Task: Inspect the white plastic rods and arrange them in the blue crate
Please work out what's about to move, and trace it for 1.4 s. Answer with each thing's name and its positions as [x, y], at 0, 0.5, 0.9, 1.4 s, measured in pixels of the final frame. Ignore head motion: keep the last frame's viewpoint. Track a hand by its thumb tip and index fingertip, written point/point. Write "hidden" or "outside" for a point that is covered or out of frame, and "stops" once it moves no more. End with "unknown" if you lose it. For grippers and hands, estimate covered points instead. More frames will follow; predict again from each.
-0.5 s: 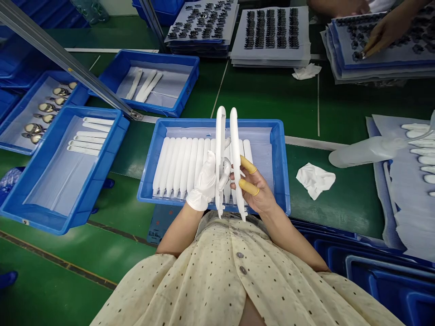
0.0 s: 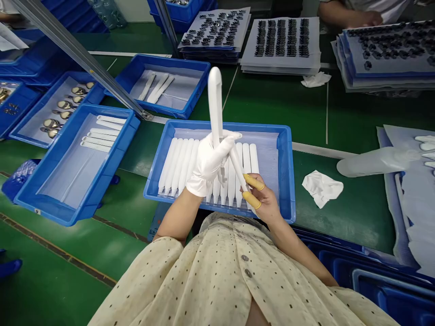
white plastic rod: [227, 156] [226, 148] [229, 159] [237, 172]
white plastic rod: [237, 168] [257, 162] [267, 170] [260, 176]
right hand: [242, 192]/[239, 177] [259, 181]/[258, 172] [269, 172]/[276, 154] [262, 178]/[262, 165]

